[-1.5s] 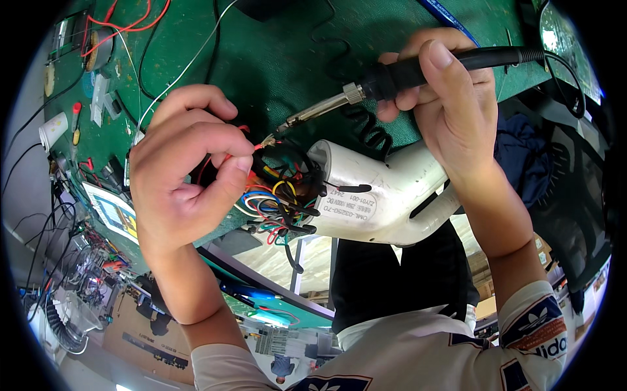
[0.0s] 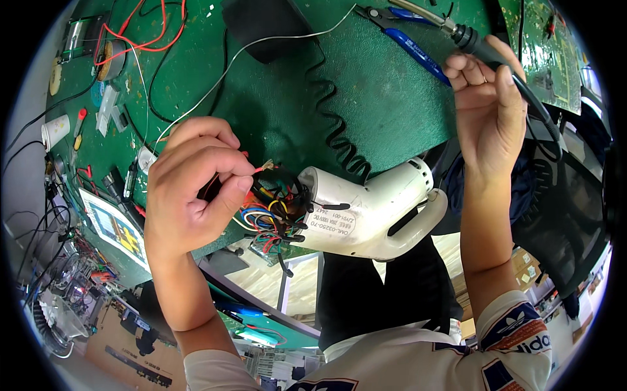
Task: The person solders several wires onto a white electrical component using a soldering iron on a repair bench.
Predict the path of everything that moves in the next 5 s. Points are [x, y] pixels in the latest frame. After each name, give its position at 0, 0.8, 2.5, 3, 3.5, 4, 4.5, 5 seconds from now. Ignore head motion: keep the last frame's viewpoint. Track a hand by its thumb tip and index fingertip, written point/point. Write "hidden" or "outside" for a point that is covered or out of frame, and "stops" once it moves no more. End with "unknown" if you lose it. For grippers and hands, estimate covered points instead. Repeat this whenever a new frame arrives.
black-handled soldering iron: [487, 53] [457, 64] [453, 63] [454, 66] stops
right hand: [516, 80]/[486, 38] [489, 80]/[460, 52] [477, 76]/[450, 48] [478, 76]/[449, 49] [488, 77]/[455, 50] [485, 76]/[452, 50] [491, 75]/[452, 54] [491, 72]/[454, 55]

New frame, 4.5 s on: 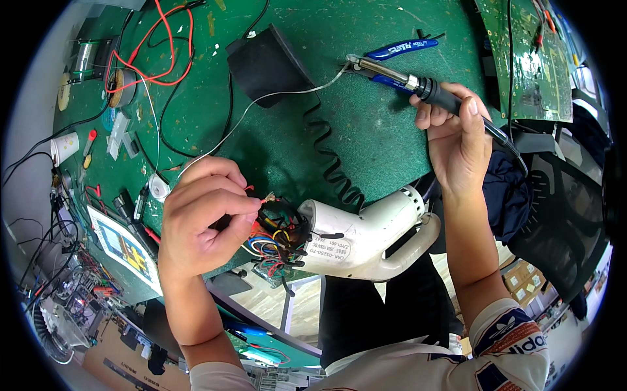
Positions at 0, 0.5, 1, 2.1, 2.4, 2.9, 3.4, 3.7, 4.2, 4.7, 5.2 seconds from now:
black-handled soldering iron: [443, 98] [442, 99] [442, 99] [417, 154] [406, 162] [397, 168] [406, 163] [379, 182] [358, 187] stops
right hand: [475, 103]/[437, 87] [475, 100]/[440, 87] [472, 100]/[441, 87] [463, 159]/[422, 134] [429, 183]/[410, 142] [426, 158]/[400, 151] [430, 169]/[412, 146] [402, 179]/[387, 165] [377, 175]/[365, 171] [382, 163]/[365, 169] [386, 171]/[371, 171]

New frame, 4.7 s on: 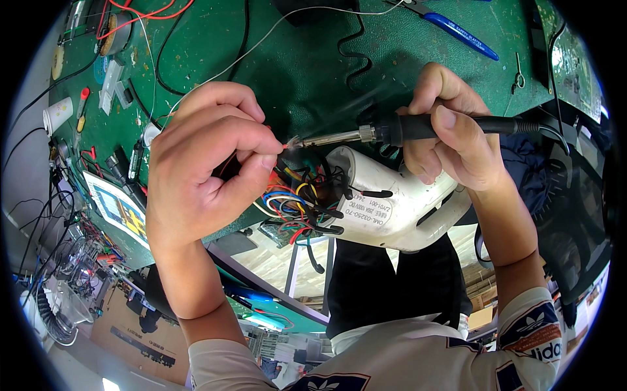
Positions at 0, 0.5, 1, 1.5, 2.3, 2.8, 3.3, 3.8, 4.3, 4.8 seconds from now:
black-handled soldering iron: [409, 128] [412, 133] [412, 133] [414, 129] [410, 136] [408, 136] [405, 136] [408, 131] [414, 127] [440, 120]
right hand: [442, 109]/[415, 115] [448, 119]/[423, 118] [447, 120]/[422, 116] [452, 120]/[425, 115] [443, 125]/[422, 119] [439, 125]/[419, 120] [436, 127]/[418, 123] [445, 119]/[420, 118] [452, 114]/[425, 113] [478, 110]/[453, 107]

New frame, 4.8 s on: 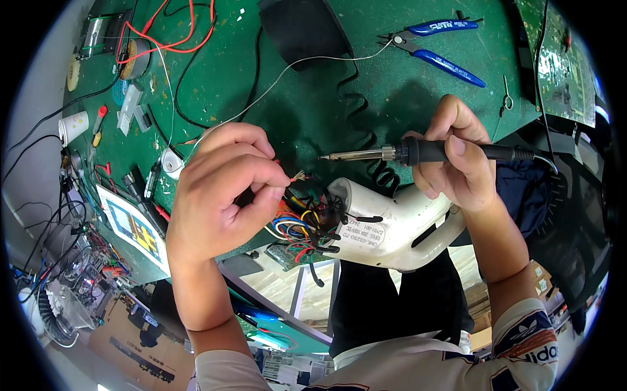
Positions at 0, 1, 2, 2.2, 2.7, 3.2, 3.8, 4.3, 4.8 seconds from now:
black-handled soldering iron: [426, 151] [431, 152] [416, 150] [421, 143] [430, 139] [475, 108] [483, 90] [481, 85] [483, 90]
red wire with stripped end: [291, 180] [289, 176] [281, 164] [281, 152] [282, 160] [287, 174] stops
left hand: [274, 188]/[275, 183] [268, 186]/[269, 174] [256, 174]/[261, 161] [244, 159]/[251, 148] [249, 167]/[256, 156] [263, 178]/[264, 173] [264, 181]/[269, 176] [262, 181]/[274, 178] [264, 183]/[272, 181]
right hand: [460, 140]/[439, 137] [469, 143]/[444, 139] [457, 137]/[429, 138] [461, 129]/[430, 136] [475, 129]/[441, 135] [511, 109]/[481, 102] [500, 104]/[491, 84] [502, 95]/[488, 82] [501, 106]/[493, 85]

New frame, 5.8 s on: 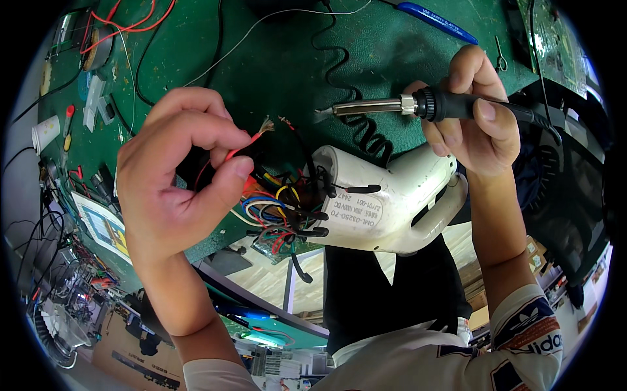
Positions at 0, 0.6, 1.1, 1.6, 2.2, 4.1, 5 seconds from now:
black-handled soldering iron: [449, 105] [447, 104] [440, 106] [441, 106] [440, 104] [423, 95] [406, 99]
red wire with stripped end: [247, 142] [261, 109] [265, 111] [273, 109] [272, 107] [273, 120] [269, 122]
left hand: [235, 163]/[231, 141] [247, 123]/[244, 103] [240, 113]/[249, 102] [251, 109]/[258, 101] [252, 106]/[259, 102] [249, 118]/[253, 113] [245, 119]/[249, 113]
right hand: [489, 105]/[456, 81] [489, 105]/[461, 90] [482, 107]/[447, 87] [484, 107]/[445, 85] [488, 102]/[454, 84] [455, 84]/[436, 76] [431, 97]/[423, 91]

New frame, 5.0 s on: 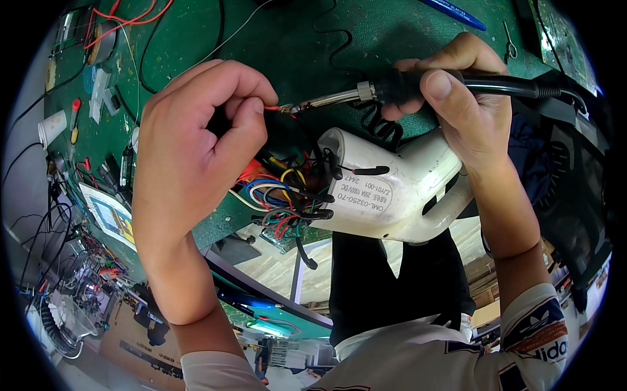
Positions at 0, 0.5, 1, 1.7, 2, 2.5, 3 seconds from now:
black-handled soldering iron: [409, 85] [406, 84] [403, 81] [400, 78] [400, 76] [400, 72] [409, 67]
right hand: [435, 82]/[427, 77] [430, 80]/[423, 73] [429, 74]/[420, 74] [425, 68]/[418, 73] [429, 71]/[417, 71] [428, 62]/[419, 65] [443, 50]/[428, 60]

